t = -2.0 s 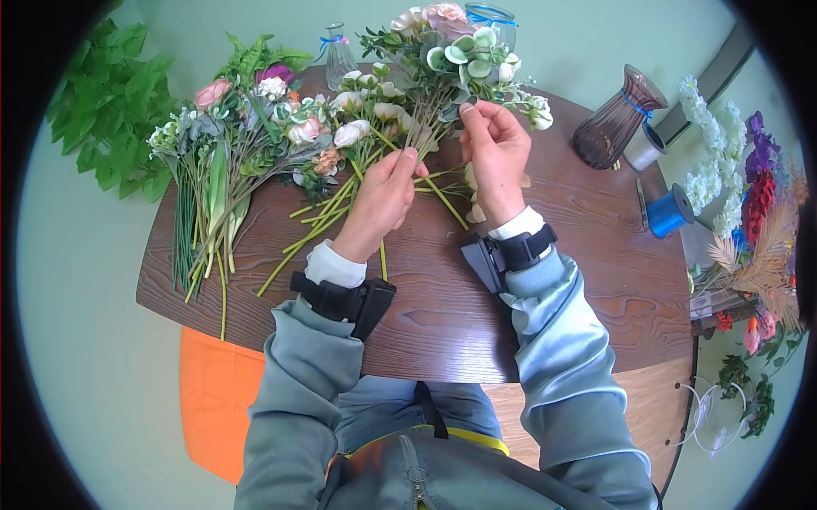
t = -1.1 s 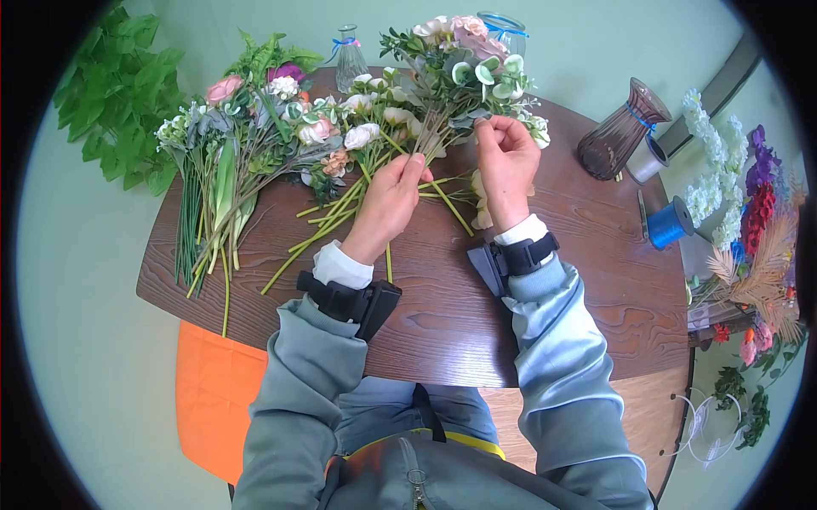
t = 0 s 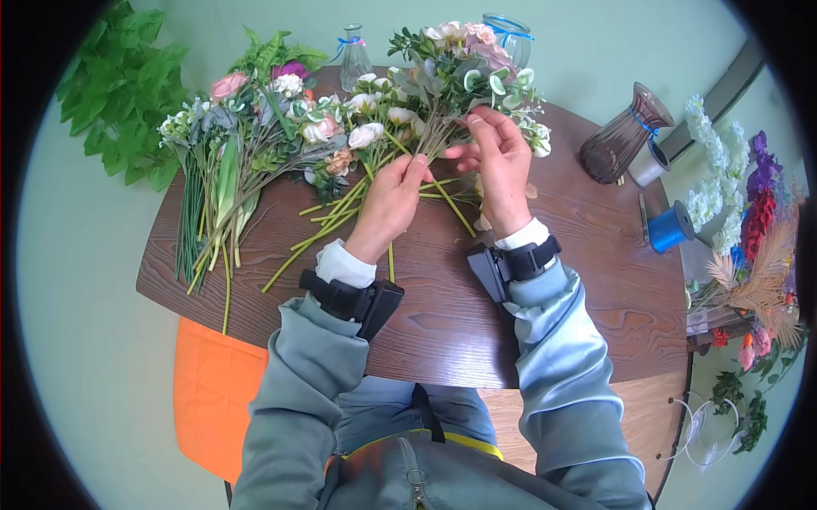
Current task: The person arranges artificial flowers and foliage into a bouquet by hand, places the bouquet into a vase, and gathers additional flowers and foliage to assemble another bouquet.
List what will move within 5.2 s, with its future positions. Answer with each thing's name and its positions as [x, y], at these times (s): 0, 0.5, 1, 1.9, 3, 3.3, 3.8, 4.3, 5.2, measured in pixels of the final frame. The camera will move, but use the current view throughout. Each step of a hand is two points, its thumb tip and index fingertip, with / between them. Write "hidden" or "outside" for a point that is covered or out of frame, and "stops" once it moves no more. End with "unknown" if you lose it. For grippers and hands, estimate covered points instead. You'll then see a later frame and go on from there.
left hand: [420, 158]/[426, 185] [425, 160]/[429, 187] [425, 160]/[427, 186] [425, 159]/[427, 182] [420, 159]/[426, 185] [416, 155]/[420, 177] [411, 148]/[429, 166] [413, 152]/[425, 162] [417, 154]/[414, 155]
right hand: [476, 119]/[473, 113] [470, 121]/[473, 119] [470, 131]/[471, 120] [468, 127]/[464, 127] [480, 123]/[476, 116] [478, 119]/[481, 110] [484, 118]/[486, 111] [469, 121]/[485, 106] [479, 119]/[490, 99]

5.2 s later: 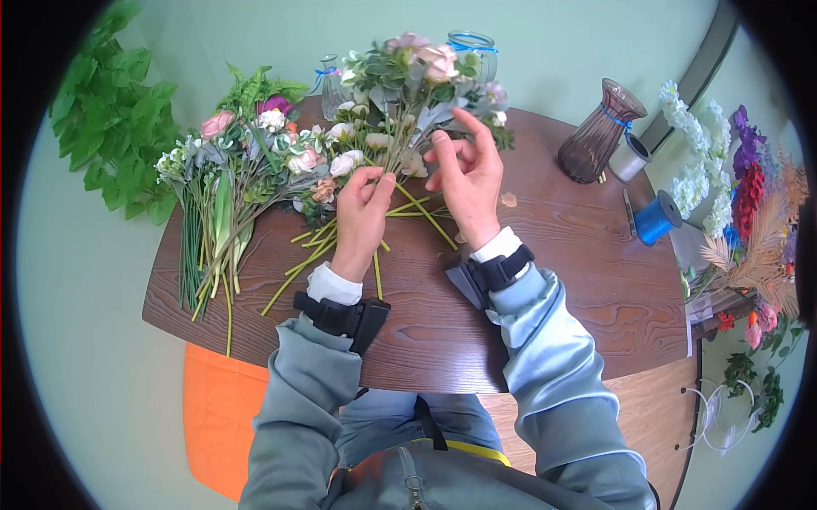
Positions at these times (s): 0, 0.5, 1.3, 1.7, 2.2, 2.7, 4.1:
bouquet of pink, lilac and white artificial flowers: [419, 99] [428, 104] [435, 103] [440, 103] [435, 102] [432, 104] [449, 98]
right hand: [443, 138]/[452, 117] [456, 133]/[463, 123] [492, 122]/[495, 119] [506, 123]/[502, 122] [512, 122]/[505, 119] [501, 124]/[514, 114] [492, 134]/[510, 118]

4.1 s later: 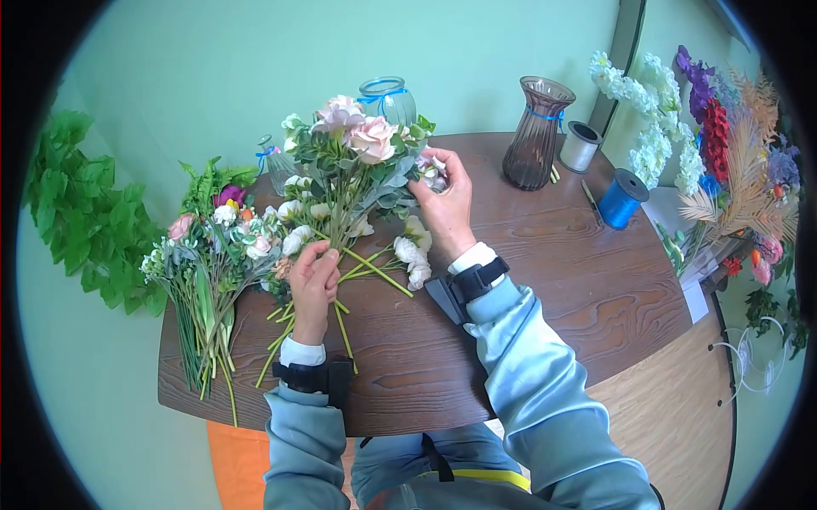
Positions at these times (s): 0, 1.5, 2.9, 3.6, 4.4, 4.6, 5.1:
bouquet of pink, lilac and white artificial flowers: [360, 159] [343, 166] [352, 160] [377, 193] [393, 218] [377, 223] [401, 238]
left hand: [331, 252]/[333, 244] [324, 248]/[329, 245] [324, 252]/[323, 242] [326, 262]/[328, 251] [326, 277]/[327, 261] [329, 278]/[329, 261] [341, 288]/[343, 272]
right hand: [410, 180]/[424, 158] [403, 191]/[409, 154] [425, 170]/[447, 142] [444, 151]/[429, 113] [503, 199]/[479, 167] [510, 160]/[496, 135] [490, 164]/[477, 142]

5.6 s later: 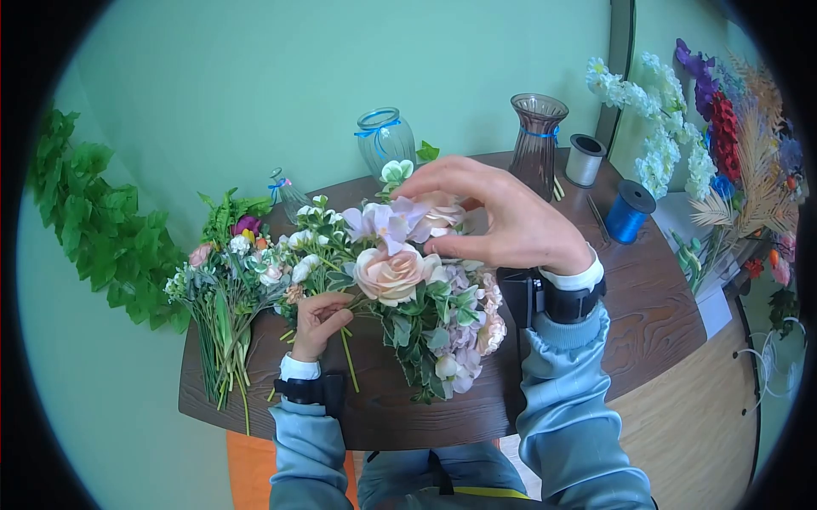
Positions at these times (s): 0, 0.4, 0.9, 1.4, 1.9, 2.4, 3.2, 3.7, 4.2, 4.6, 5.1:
bouquet of pink, lilac and white artificial flowers: [415, 270] [412, 271] [417, 261] [367, 211] [355, 209] [357, 214] [353, 221] [361, 217] [359, 215] [373, 212] [365, 219]
left hand: [347, 316]/[349, 300] [346, 317]/[349, 301] [350, 306]/[350, 291] [337, 287]/[329, 275] stops
right hand: [436, 242]/[408, 193] [440, 200]/[427, 181] [450, 178]/[440, 155] [392, 243]/[371, 164] [378, 231]/[370, 165] [392, 240]/[363, 171] [399, 240]/[370, 188] [396, 254]/[363, 195] [381, 230]/[355, 191] [396, 200]/[382, 164] [396, 224]/[359, 186]

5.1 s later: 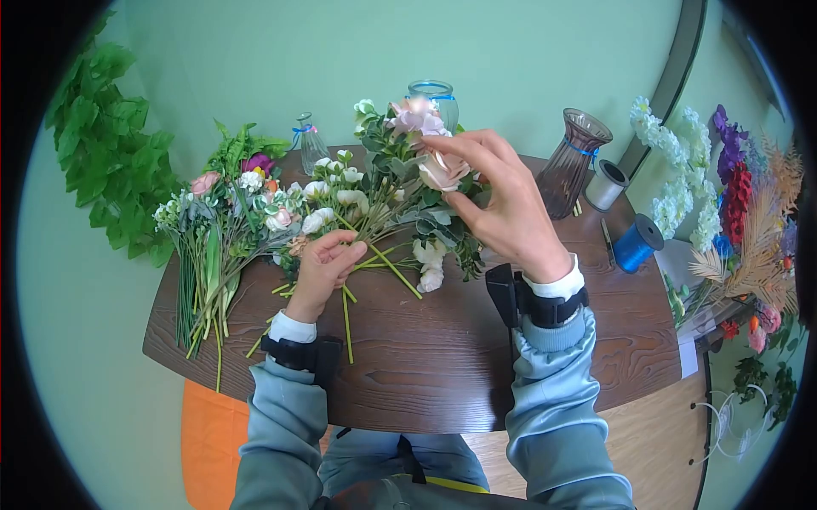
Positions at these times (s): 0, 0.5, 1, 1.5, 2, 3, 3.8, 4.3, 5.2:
bouquet of pink, lilac and white artificial flowers: [416, 181] [420, 186] [425, 187] [424, 189] [424, 187] [412, 172] [427, 171] [410, 166] [413, 182]
right hand: [457, 194]/[437, 144] [467, 174]/[450, 142] [465, 195]/[443, 141] [483, 181]/[452, 146] [476, 197]/[445, 145] [489, 161]/[470, 123] [462, 168]/[479, 113] [472, 188]/[482, 118] [483, 153]/[481, 134]

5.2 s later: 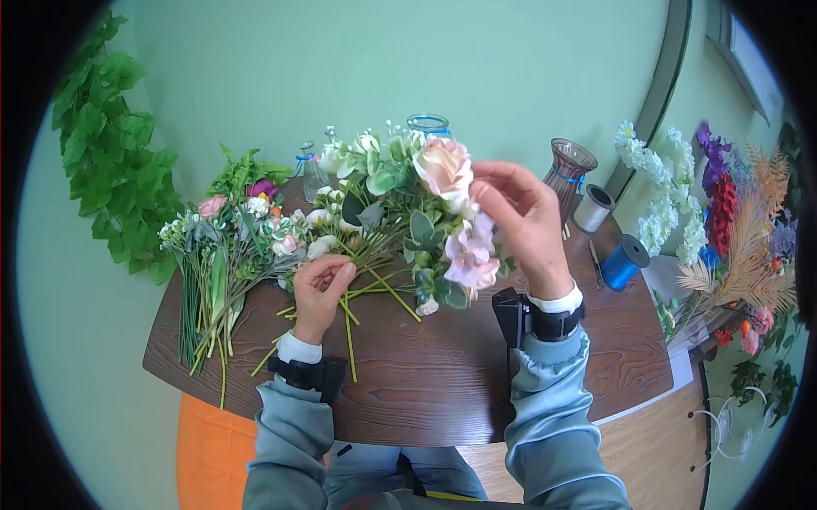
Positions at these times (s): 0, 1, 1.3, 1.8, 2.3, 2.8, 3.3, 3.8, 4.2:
bouquet of pink, lilac and white artificial flowers: [415, 214] [420, 246] [426, 247] [429, 230] [376, 177] [392, 188] [381, 203] [391, 195] [387, 184]
left hand: [347, 269]/[348, 262] [353, 279]/[355, 273] [359, 280]/[360, 273] [359, 275]/[359, 268] [344, 254]/[362, 253] [356, 262]/[377, 277] [355, 266]/[367, 271] [355, 270]/[361, 294] [363, 268]/[366, 291]
right hand: [478, 190]/[476, 171] [490, 211]/[481, 171] [502, 211]/[492, 185] [512, 184]/[510, 165] [384, 298]/[378, 291] [366, 259]/[362, 261] [370, 269]/[371, 262] [364, 273]/[362, 266] [365, 262]/[375, 269]

